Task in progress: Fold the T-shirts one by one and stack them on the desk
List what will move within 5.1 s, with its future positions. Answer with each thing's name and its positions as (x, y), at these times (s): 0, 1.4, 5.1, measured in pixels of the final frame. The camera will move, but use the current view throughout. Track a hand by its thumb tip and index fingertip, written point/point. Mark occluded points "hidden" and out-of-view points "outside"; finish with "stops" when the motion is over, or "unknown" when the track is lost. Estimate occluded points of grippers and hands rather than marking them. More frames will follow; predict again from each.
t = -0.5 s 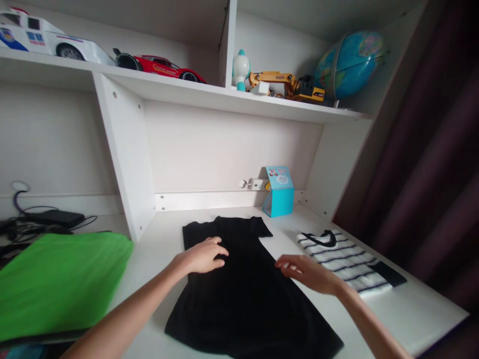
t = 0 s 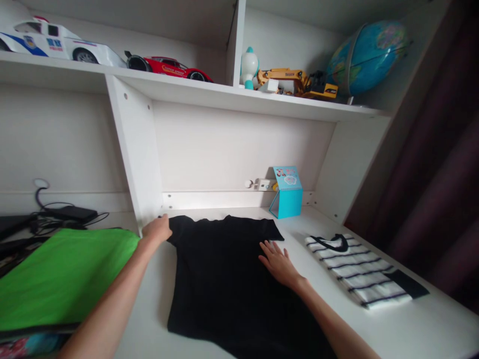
black T-shirt with white lettering: (232, 277) (236, 259) (251, 275)
left hand: (168, 230)/(169, 221) (205, 231)/(208, 229) (223, 210)/(219, 207)
right hand: (261, 256)/(261, 243) (243, 253)/(235, 254) unknown

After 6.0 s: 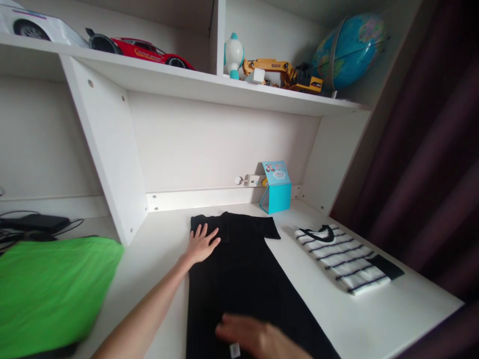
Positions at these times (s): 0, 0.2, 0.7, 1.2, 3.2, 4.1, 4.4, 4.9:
black T-shirt with white lettering: (239, 278) (238, 280) (241, 280) (229, 284) (224, 281) (224, 270) (223, 286) (229, 298)
right hand: (238, 311)/(232, 291) (273, 231)/(277, 230) (263, 222)/(267, 222) (226, 249)/(226, 241) unknown

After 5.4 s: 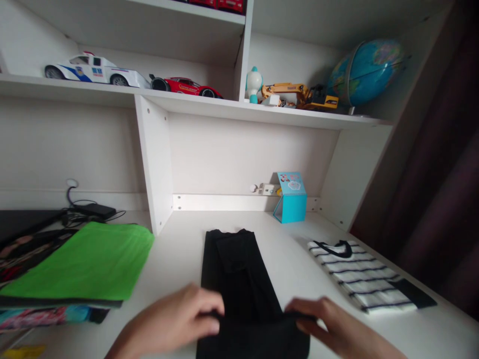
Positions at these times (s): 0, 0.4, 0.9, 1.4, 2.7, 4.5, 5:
black T-shirt with white lettering: (239, 289) (232, 254) (232, 252) (248, 209) (253, 272) (390, 269) (373, 266)
left hand: (209, 328)/(216, 321) (219, 232)/(216, 233) (211, 237)/(211, 232) (219, 221)/(225, 211) (227, 256)/(224, 253) unknown
right hand: (300, 322)/(286, 317) (246, 231)/(247, 232) (245, 230)/(247, 229) (274, 223)/(273, 217) (277, 285)/(273, 268) (395, 262)/(392, 256) (342, 281)/(340, 265)

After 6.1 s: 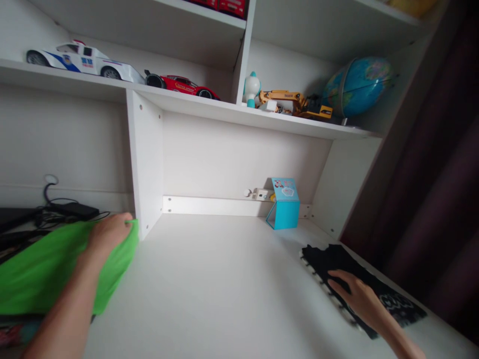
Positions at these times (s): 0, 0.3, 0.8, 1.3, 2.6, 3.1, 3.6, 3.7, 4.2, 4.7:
green T-shirt with beer print: (71, 267) (234, 257) (268, 270) (221, 282) (265, 293) (259, 296) (244, 250) (247, 284) (241, 287) (229, 277)
left hand: (133, 223)/(134, 224) (256, 316)/(269, 320) (249, 321)/(265, 300) outside/(273, 347) (217, 287)/(241, 282) (198, 228)/(194, 234) (192, 261)/(199, 251) (195, 297)/(207, 278) (218, 251)/(214, 239) (202, 240)/(198, 228)
right hand: (331, 280)/(329, 274) (286, 269)/(280, 259) (291, 271)/(292, 265) (250, 324)/(230, 294) (378, 334)/(365, 312) (324, 223)/(320, 223) (344, 270)/(331, 257) (346, 313)/(330, 295) (268, 268)/(265, 258) (264, 250)/(269, 247)

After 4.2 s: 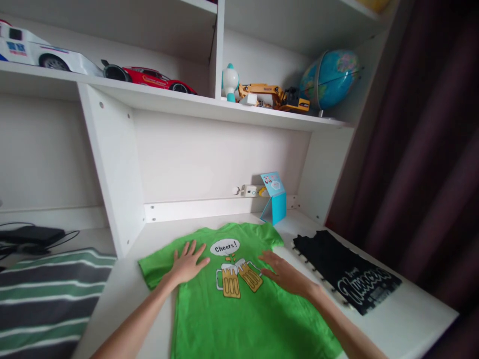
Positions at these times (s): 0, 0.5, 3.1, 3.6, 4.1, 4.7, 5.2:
green T-shirt with beer print: (238, 294) (226, 285) (244, 291) stops
left hand: (211, 258)/(205, 245) (193, 248)/(187, 236) (217, 215)/(214, 214) (218, 230)/(217, 224) (223, 251)/(216, 234) (222, 249)/(216, 234) (214, 239)/(210, 233)
right hand: (263, 267)/(260, 257) (257, 248)/(262, 244) unknown

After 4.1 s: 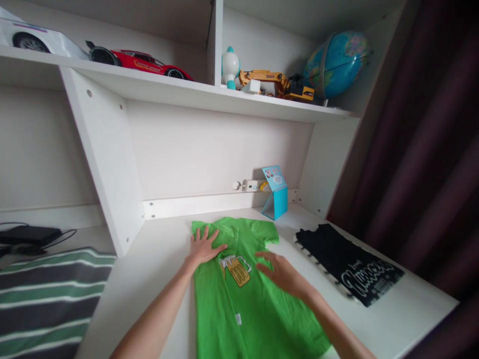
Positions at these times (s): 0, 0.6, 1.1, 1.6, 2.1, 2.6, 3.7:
green T-shirt with beer print: (243, 284) (247, 284) (247, 284) (244, 284) (238, 292) (233, 296) (227, 284)
left hand: (225, 247)/(217, 230) (224, 245)/(217, 230) (216, 235)/(212, 229) (205, 229)/(208, 226) (202, 232)/(199, 225) (204, 228)/(208, 225) (242, 231)/(240, 223)
right hand: (259, 265)/(258, 259) (269, 229)/(272, 230) (273, 234)/(277, 234) (255, 213)/(255, 207) (237, 285)/(234, 260) (287, 354)/(265, 337) (254, 347)/(244, 315)

